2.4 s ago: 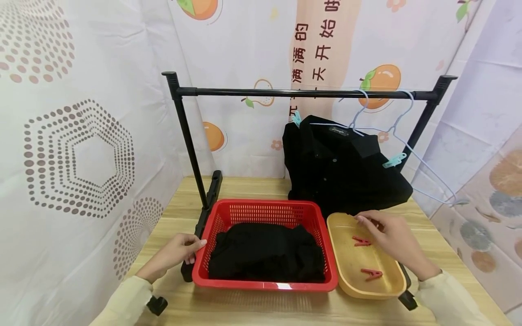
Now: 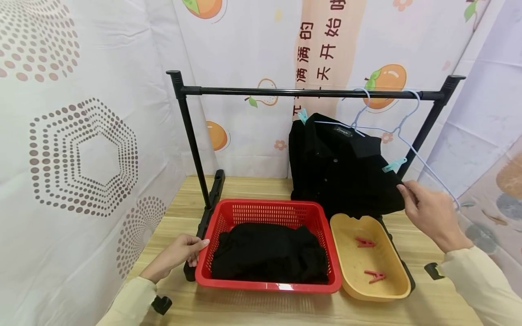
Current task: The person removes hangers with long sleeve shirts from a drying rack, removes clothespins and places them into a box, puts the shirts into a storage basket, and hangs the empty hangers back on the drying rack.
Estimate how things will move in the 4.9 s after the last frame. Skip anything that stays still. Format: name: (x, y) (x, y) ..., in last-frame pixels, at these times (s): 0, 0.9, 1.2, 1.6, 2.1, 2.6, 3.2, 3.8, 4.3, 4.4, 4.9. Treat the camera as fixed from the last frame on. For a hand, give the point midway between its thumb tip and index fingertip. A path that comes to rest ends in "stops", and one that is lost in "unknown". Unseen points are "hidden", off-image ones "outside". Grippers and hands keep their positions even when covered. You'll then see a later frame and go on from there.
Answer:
black collared shirt: (343, 169) (338, 168) (335, 168) (319, 171) (296, 174) (283, 174) (279, 185) (272, 217) (272, 230) (272, 232) (273, 237)
light blue wire hanger: (355, 125) (342, 114) (336, 114) (320, 118) (290, 123) (278, 123) (276, 134) (267, 175) (267, 195) (266, 200) (264, 213)
teal clothespin: (395, 166) (393, 148) (391, 147) (375, 150) (347, 152) (338, 152) (344, 163) (334, 194) (326, 211) (324, 214) (319, 223)
teal clothespin: (303, 117) (285, 117) (277, 118) (257, 126) (225, 134) (207, 136) (193, 152) (188, 201) (194, 225) (196, 231) (201, 245)
right hand: (404, 191) (407, 172) (407, 172) (390, 174) (363, 176) (355, 179) (361, 190) (354, 219) (344, 232) (342, 235) (337, 244)

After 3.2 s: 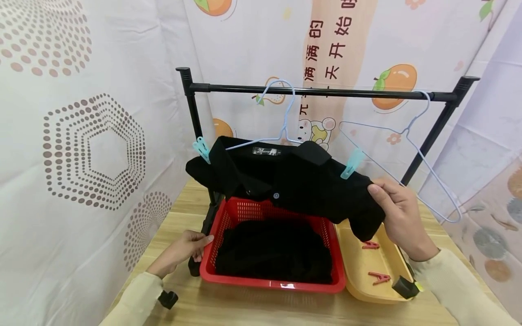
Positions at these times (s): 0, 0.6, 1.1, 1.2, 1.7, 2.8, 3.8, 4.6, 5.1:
black collared shirt: (285, 184) (277, 216) (277, 229) (277, 231) (278, 236) stops
light blue wire hanger: (284, 133) (274, 173) (272, 194) (271, 198) (269, 211) (276, 205) (272, 209) (274, 216) (274, 216)
teal clothespin: (352, 164) (341, 194) (332, 212) (330, 214) (325, 223) (325, 224) (325, 224) (321, 233) (323, 235)
teal clothespin: (201, 149) (195, 198) (201, 222) (202, 227) (207, 241) (213, 233) stops
left hand: (206, 248) (205, 247) (199, 252) (199, 252) (198, 250) (203, 231) (205, 243) stops
right hand: (369, 192) (360, 220) (350, 233) (347, 236) (342, 245) (342, 242) (334, 236) (320, 230) (323, 232)

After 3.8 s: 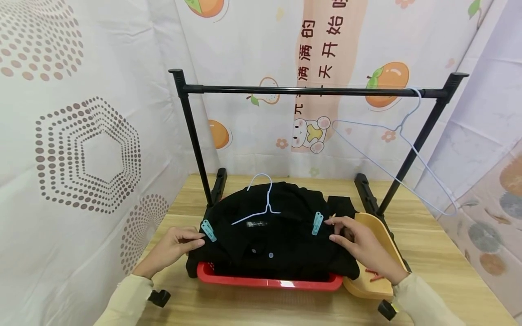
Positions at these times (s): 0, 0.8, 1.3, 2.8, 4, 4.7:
teal clothespin: (317, 224) (316, 231) (319, 232) (339, 220) (367, 235) (372, 246)
right hand: (329, 233) (316, 228) (318, 230) (341, 217) (365, 231) (369, 252)

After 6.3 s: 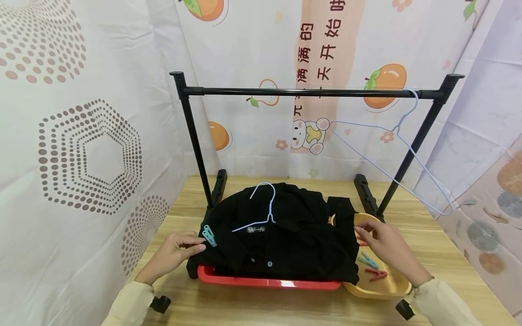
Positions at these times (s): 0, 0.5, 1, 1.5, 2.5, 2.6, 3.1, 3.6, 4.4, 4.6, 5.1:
black collared shirt: (276, 235) (276, 235) (276, 235) (275, 235) (273, 241) (273, 242) (273, 252) (297, 223) (291, 227) stops
right hand: (356, 231) (344, 226) (330, 225) (309, 227) (264, 230) (259, 231) (244, 231) (223, 228) (200, 241) stops

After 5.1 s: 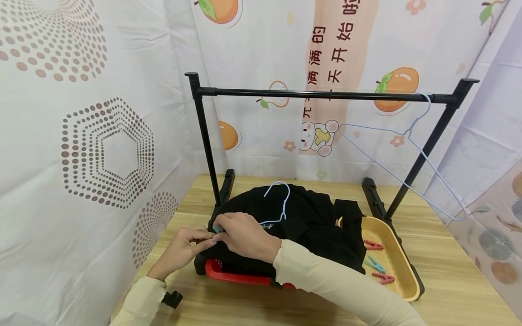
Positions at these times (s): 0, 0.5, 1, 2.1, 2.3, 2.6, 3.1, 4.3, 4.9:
black collared shirt: (299, 227) (298, 227) (296, 228) (278, 248) (279, 246) (282, 239) stops
teal clothespin: (218, 229) (219, 232) (220, 224) (256, 220) (263, 219) (275, 219) (290, 214) (323, 213) (339, 219)
right hand: (210, 238) (211, 234) (210, 230) (249, 221) (257, 222) (270, 219) (287, 213) (323, 209) (340, 216)

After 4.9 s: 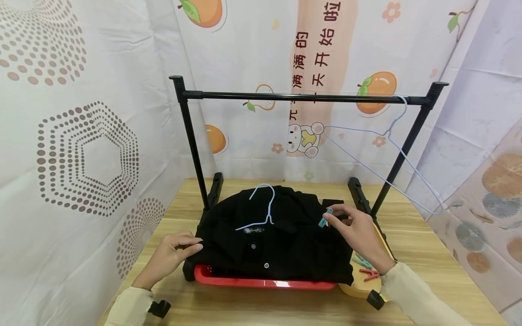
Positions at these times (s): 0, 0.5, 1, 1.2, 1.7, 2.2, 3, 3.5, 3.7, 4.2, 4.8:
light blue wire hanger: (268, 217) (268, 217) (268, 217) (268, 217) (268, 217) (268, 217) (268, 217) (270, 220) (269, 220) (269, 214) (264, 206)
teal clothespin: (325, 217) (337, 221) (347, 229) (347, 237) (352, 241) (356, 250) (357, 267) stops
left hand: (198, 248) (198, 247) (198, 248) (199, 247) (198, 247) (199, 248) (199, 247) (199, 247) (198, 247) (199, 244) (211, 236)
right hand: (327, 215) (337, 218) (347, 225) (346, 231) (350, 238) (353, 254) (354, 252) (329, 254) (326, 259) (329, 252) (326, 235)

